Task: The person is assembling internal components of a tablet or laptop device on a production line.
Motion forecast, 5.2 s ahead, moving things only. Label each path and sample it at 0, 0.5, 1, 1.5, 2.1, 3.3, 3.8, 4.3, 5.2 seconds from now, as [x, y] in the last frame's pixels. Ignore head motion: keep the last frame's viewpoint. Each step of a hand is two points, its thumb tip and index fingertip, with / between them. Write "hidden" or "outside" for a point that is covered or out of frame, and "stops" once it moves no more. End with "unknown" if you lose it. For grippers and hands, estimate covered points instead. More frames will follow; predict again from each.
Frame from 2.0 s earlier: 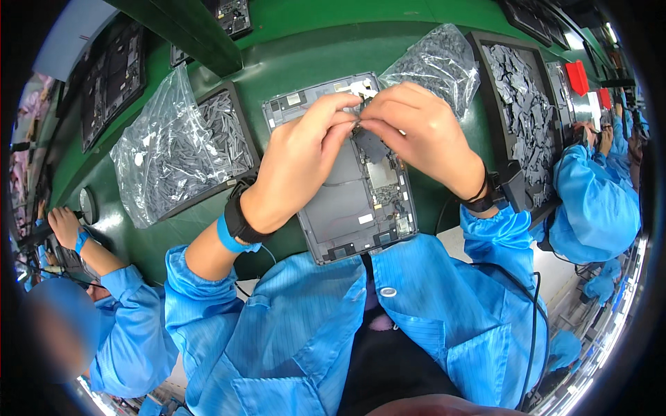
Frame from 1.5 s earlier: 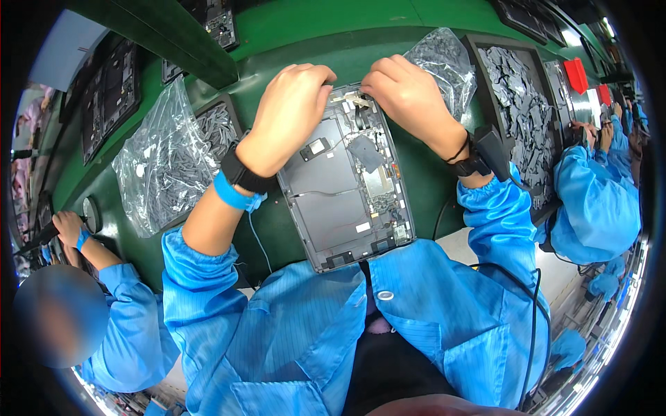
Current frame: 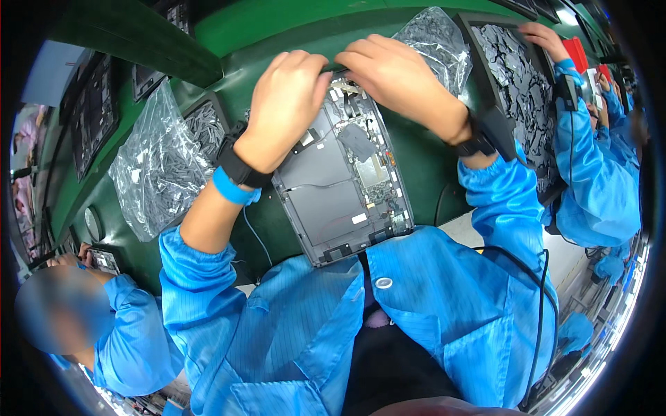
open grey tablet chassis: [338, 175] [333, 171] [339, 171] [337, 171] [340, 160] outside outside stops
grey plastic cover plate: [356, 141] [363, 132] [346, 82] [347, 81] [351, 80] hidden hidden hidden hidden
left hand: [327, 77]/[321, 73] [354, 130]/[351, 124] [324, 73]/[324, 64] [326, 74]/[326, 69] [304, 153]/[275, 102] unknown
right hand: [355, 78]/[356, 71] [370, 127]/[372, 113] [372, 109]/[361, 93] [365, 108]/[353, 95] [391, 141]/[383, 100] outside unknown

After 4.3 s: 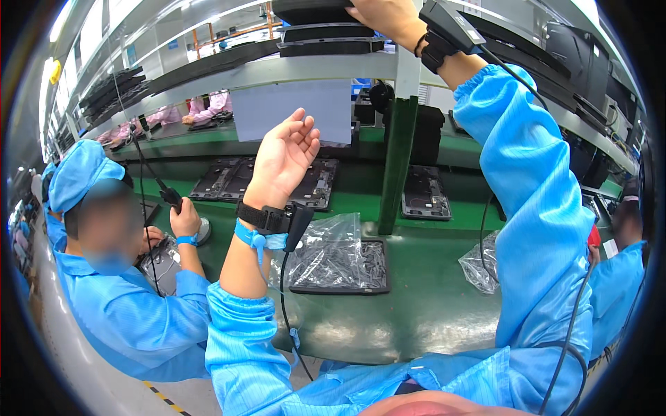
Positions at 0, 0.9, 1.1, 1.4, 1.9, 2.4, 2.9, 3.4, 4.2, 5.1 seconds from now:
open grey tablet chassis: [321, 10] [391, 306] [412, 307] [419, 306] stops
small grey plastic strip: hidden hidden hidden hidden hidden [363, 270] [359, 266] [363, 259] [423, 269] [431, 251]
tiny grey plastic button: hidden hidden hidden hidden hidden hidden [461, 256] [446, 258] hidden hidden
left hand: [298, 122]/[299, 112] [325, 310]/[330, 298] [380, 310]/[382, 293] [393, 296]/[394, 288] [408, 283]/[404, 280] [357, 271]/[360, 265] [359, 268]/[358, 265] [363, 259]/[363, 261] [421, 272]/[427, 270] [427, 250]/[428, 247]
right hand: [349, 3]/outside [440, 354]/[440, 352] [486, 280]/[487, 275] [475, 270]/[475, 267] [474, 276]/[472, 273] [469, 271]/[468, 268] [466, 254]/[459, 254] [448, 258]/[448, 257] [454, 254]/[453, 249] [453, 249]/[450, 246]

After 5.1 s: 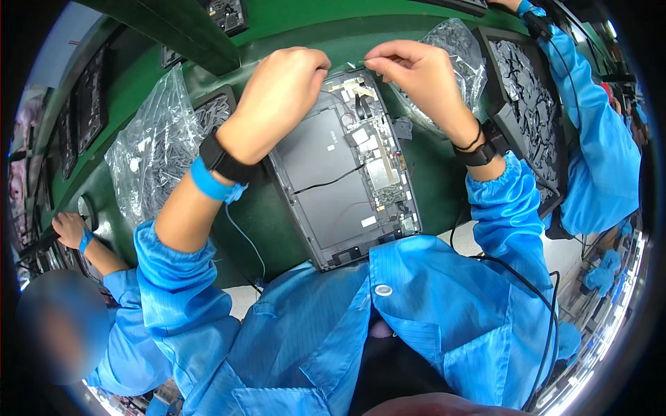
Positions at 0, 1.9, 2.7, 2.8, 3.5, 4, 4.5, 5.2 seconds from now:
grey plastic cover plate: [402, 128] [402, 128] [407, 124] [408, 126] [373, 90] [357, 88] [356, 83] [356, 83]
left hand: [320, 73]/[322, 64] [333, 84]/[324, 84] [370, 109]/[376, 98] [383, 126]/[392, 110] [369, 92]/[357, 82] [340, 84]/[346, 93] [328, 73]/[328, 66] [335, 73]/[336, 71]
right hand: [375, 60]/[367, 53] [359, 77]/[364, 71] [409, 129]/[405, 112] [408, 119]/[401, 100] [390, 126]/[383, 109] [374, 116]/[365, 101] [374, 108]/[365, 93] [378, 108]/[366, 92]

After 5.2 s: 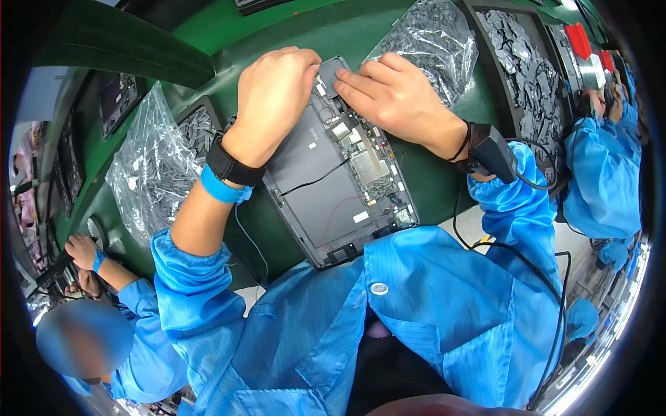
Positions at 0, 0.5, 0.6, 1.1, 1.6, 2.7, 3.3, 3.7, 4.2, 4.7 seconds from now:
grey plastic cover plate: [332, 75] [335, 74] [334, 74] [334, 73] [336, 74] [336, 76] [335, 72] [331, 75] [330, 78] [326, 93]
left hand: [312, 67]/[313, 64] [314, 67]/[315, 65] [314, 68]/[315, 64] [313, 70]/[313, 63] [325, 102]/[328, 70] [322, 100]/[323, 76] [316, 99]/[326, 78] [304, 82]/[312, 65] [301, 81]/[310, 63] [307, 84]/[310, 62]
right hand: [361, 98]/[346, 83] [357, 103]/[348, 90] [355, 105]/[349, 93] [356, 101]/[340, 89] [360, 74]/[355, 61] [360, 79]/[360, 61] [353, 101]/[342, 83] [343, 107]/[338, 85] [342, 116]/[335, 101] [342, 59]/[355, 54]

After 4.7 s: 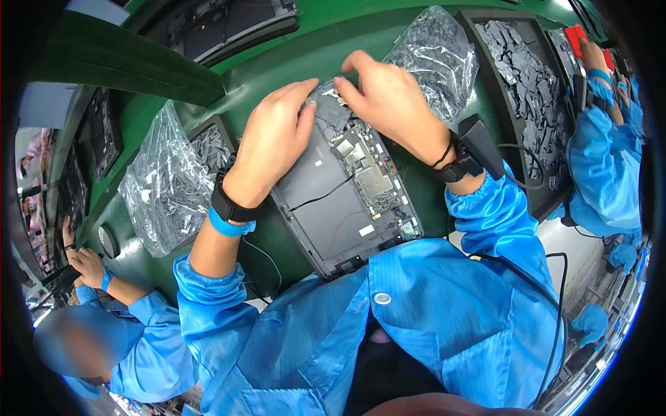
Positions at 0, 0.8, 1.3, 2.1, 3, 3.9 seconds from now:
open grey tablet chassis: [339, 184] [338, 184] [339, 182] [341, 183] [335, 178] [327, 204]
grey plastic cover plate: [331, 112] [324, 103] [337, 92] [341, 93] [341, 88] [344, 105]
left hand: [312, 104]/[314, 82] [307, 99]/[314, 86] [315, 93]/[317, 84] [318, 93]/[316, 89] [289, 206]/[290, 181] [299, 119]/[279, 91]
right hand: [345, 79]/[357, 73] [361, 123]/[342, 110] [364, 114]/[352, 100] [360, 126]/[349, 110] [396, 163]/[388, 125] [331, 136]/[325, 114]

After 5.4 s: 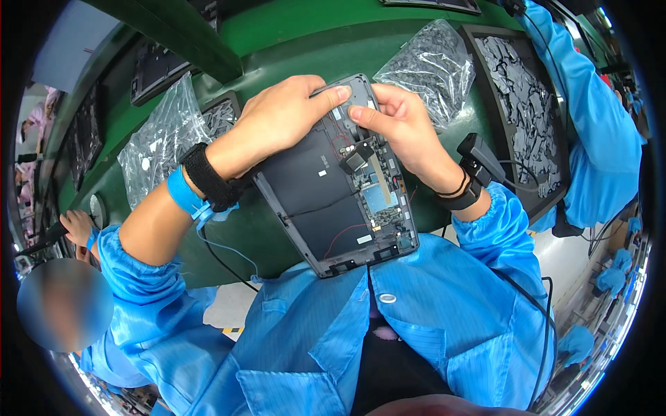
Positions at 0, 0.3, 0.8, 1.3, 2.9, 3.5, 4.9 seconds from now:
open grey tablet chassis: [335, 182] [335, 179] [339, 179] [341, 176] [384, 135] [351, 153] hidden
open grey tablet chassis: hidden hidden hidden hidden outside [382, 5] [365, 139]
open dark tablet chassis: [166, 60] [166, 60] [166, 60] [166, 60] [161, 60] [135, 84] hidden
left hand: [338, 88]/[319, 103] [332, 79]/[320, 95] [334, 109]/[326, 95] [338, 103]/[334, 95] [145, 99]/[143, 94] [137, 101]/[131, 98] [287, 142]/[272, 115]
right hand: [352, 112]/[339, 100] [365, 121]/[360, 76] [355, 116]/[348, 106] [360, 108]/[348, 107] [393, 62]/[395, 55] [431, 0]/[439, 4] [432, 222]/[418, 206]

